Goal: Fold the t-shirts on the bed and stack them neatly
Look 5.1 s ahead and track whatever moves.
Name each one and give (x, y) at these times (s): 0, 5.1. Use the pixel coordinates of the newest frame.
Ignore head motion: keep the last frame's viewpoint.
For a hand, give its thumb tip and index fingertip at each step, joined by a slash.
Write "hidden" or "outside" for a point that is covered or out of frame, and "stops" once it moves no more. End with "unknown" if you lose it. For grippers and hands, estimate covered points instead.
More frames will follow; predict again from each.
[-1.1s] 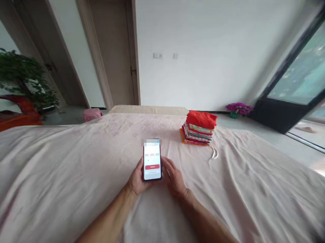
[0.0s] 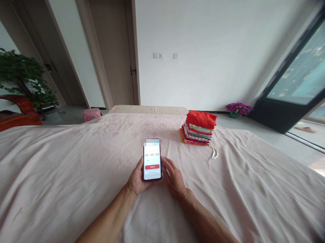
left hand: (144, 157)/(157, 158) (99, 154)/(98, 148)
right hand: (164, 168)/(160, 157) (201, 123)/(205, 117)

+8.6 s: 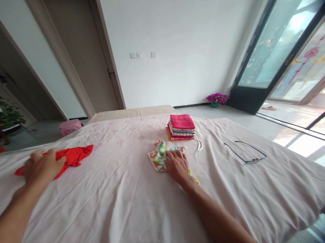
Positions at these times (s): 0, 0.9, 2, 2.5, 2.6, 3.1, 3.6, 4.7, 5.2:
red t-shirt: (69, 157) (51, 165) stops
white shirt with orange trim: (159, 157) (144, 162) (140, 173) (122, 164) (113, 164) (68, 163) stops
white shirt with lime-green trim: (178, 150) (178, 150) (178, 150) (178, 150) (178, 150) (177, 160) (172, 152) (128, 183) (121, 171)
left hand: (68, 154)/(62, 151) (117, 160)/(116, 162) (101, 164)/(101, 158) (102, 154)/(100, 150) unknown
right hand: (166, 160)/(165, 153) (170, 157)/(165, 157) (169, 158)/(166, 155) (182, 150)/(179, 145) (185, 152)/(182, 145) (183, 153)/(178, 149) (186, 143)/(183, 147) (180, 152)/(178, 150) (178, 155)/(174, 153)

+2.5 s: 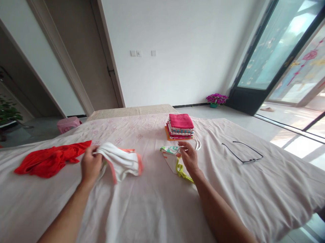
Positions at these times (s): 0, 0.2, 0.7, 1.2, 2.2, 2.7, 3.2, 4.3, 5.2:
white shirt with orange trim: (119, 162) (110, 162) (64, 160) stops
white shirt with lime-green trim: (174, 161) (174, 161) (175, 159) (169, 151) (125, 181) (118, 169) (68, 149) (88, 140) (88, 140)
magenta t-shirt: (181, 121) (181, 121) (181, 121) (181, 121) (181, 121) (181, 121) (181, 121) (149, 133) (151, 159)
right hand: (180, 149)/(178, 144) (183, 151)/(180, 145) (181, 152)/(176, 148) (184, 142)/(182, 146) (179, 151)/(176, 149) (176, 154)/(173, 152) (176, 148)/(173, 146) (163, 126)/(164, 128) (165, 141)/(163, 143)

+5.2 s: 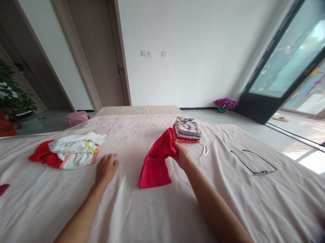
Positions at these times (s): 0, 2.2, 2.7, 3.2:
magenta t-shirt: (157, 161) hidden (94, 149) (94, 149)
pale pink top with black print: (187, 126) (187, 126) (189, 124) (175, 119)
right hand: (173, 144)/(170, 145) (177, 152)/(175, 148) (181, 131)/(184, 124) (186, 115)/(182, 118)

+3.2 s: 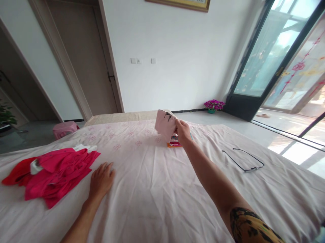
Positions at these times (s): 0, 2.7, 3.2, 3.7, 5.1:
pale pink top with black print: (166, 125) hidden (46, 181) (60, 205) (60, 205)
teal and orange striped shirt: hidden (180, 132) (181, 131) (166, 134) (142, 176)
right hand: (176, 120)/(173, 123) (172, 158)/(170, 156) (174, 140)/(174, 135) (172, 126)/(170, 128) (152, 176)/(146, 175)

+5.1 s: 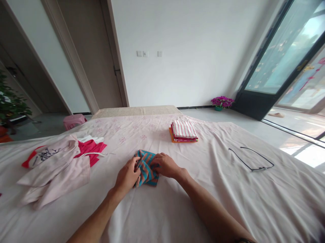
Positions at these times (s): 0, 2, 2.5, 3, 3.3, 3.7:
teal and orange striped shirt: (146, 168) hidden hidden (53, 166) (57, 166) (57, 166)
white shirt with red stripes: (184, 129) (184, 129) (184, 129) (186, 127) (186, 126) (161, 137)
right hand: (156, 168)/(150, 168) (168, 147)/(167, 148) (170, 148)/(169, 148) (176, 138)/(178, 131) (181, 131)/(181, 132) (177, 134)/(177, 134)

